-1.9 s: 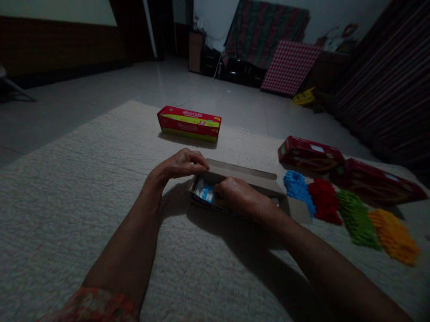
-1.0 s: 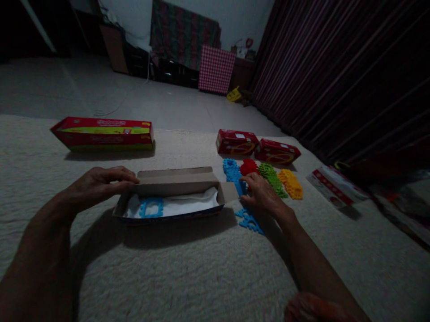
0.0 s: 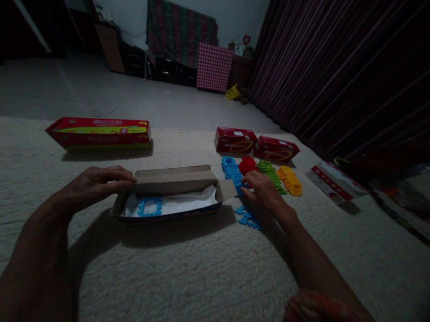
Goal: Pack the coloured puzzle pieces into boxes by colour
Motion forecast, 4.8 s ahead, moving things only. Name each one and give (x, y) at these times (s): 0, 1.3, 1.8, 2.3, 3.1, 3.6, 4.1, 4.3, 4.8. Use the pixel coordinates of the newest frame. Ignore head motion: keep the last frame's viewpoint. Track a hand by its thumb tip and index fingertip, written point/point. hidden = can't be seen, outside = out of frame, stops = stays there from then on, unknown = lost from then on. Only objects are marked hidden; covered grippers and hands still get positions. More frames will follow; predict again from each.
solid blue square puzzle piece: (241, 191) (177, 200) (175, 202) stops
solid blue square puzzle piece: hidden hidden hidden hidden (239, 183) (242, 185) (242, 186) (246, 173) (206, 192)
right hand: (244, 189)/(241, 186) (185, 192)/(180, 194) (181, 197)/(181, 207) (177, 201)/(177, 210) (242, 189)/(236, 178) (243, 192)/(238, 181) (243, 191)/(244, 186) (243, 182)/(243, 171) (210, 200)/(201, 187)

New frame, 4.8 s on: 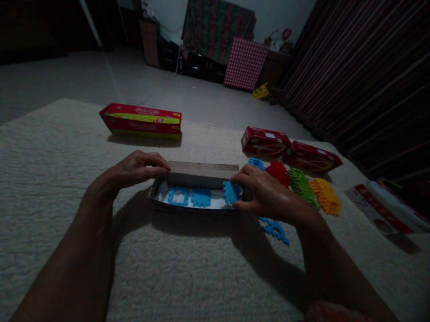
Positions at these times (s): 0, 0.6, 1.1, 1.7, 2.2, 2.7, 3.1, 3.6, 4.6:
solid blue square puzzle piece: (231, 192) (225, 199) stops
blue window-grid puzzle piece: hidden hidden hidden hidden hidden (266, 185) (265, 187) (267, 202) (261, 178)
right hand: (238, 202)/(230, 187) (236, 194)/(231, 200) (228, 199)/(235, 209) (266, 178)/(260, 181) (271, 192)/(265, 180) (268, 186)/(264, 182) (272, 189)/(265, 185) (272, 202)/(270, 198) (257, 187)/(264, 181)

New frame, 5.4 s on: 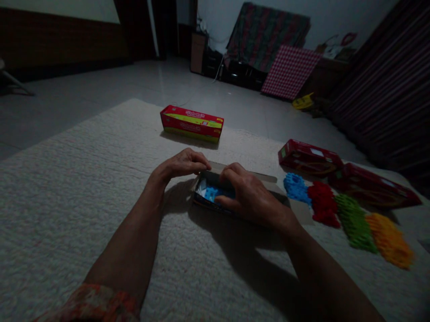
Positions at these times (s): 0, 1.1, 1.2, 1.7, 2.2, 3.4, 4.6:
blue window-grid puzzle piece: hidden (307, 201) (306, 202) (304, 223) (304, 223) (239, 203) (240, 204)
right hand: (220, 197)/(221, 186) (307, 207)/(303, 197) (308, 206)/(303, 198) (310, 217)/(305, 214) (307, 231)/(301, 222) (257, 204)/(256, 193) (303, 209)/(300, 194)

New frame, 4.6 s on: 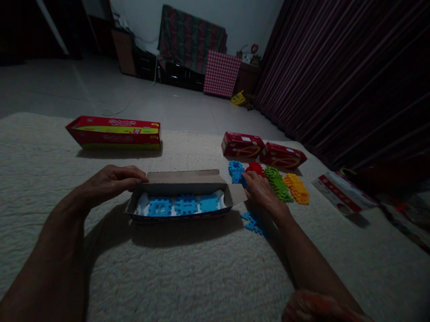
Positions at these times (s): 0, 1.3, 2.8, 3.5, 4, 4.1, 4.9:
blue embossed puzzle piece: (244, 182) (246, 198) (210, 204) stops
blue cut-out puzzle piece: hidden hidden hidden (245, 179) (249, 191) (248, 195) (251, 188)
right hand: (245, 188)/(241, 176) (245, 205)/(242, 198) (238, 179)/(233, 180) (244, 183)/(240, 177) (249, 185)/(247, 183) (250, 191)/(248, 189) (253, 195)/(252, 190)

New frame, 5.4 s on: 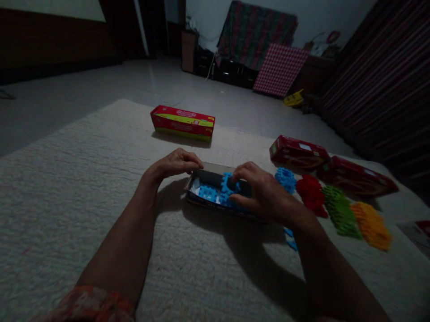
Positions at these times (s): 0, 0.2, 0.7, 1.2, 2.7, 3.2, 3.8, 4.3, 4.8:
blue cut-out puzzle piece: (229, 184) (212, 186) (208, 192) stops
blue cut-out puzzle piece: hidden hidden hidden hidden hidden (295, 200) (242, 191) (228, 199) (231, 200)
right hand: (234, 196)/(233, 186) (220, 196)/(216, 186) (220, 191)/(218, 186) (299, 181)/(295, 178) unknown

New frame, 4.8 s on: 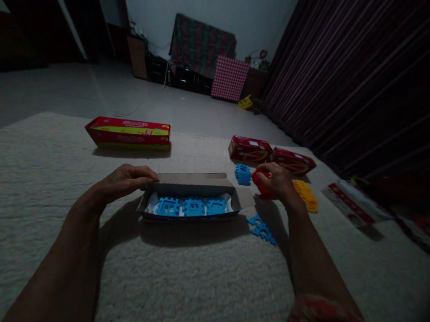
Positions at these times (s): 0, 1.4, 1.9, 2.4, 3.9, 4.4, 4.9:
solid blue square puzzle piece: hidden (244, 186) (251, 189) hidden (216, 207) stops
right hand: (257, 173)/(254, 170) (250, 197)/(245, 191) (251, 192)/(247, 181) unknown

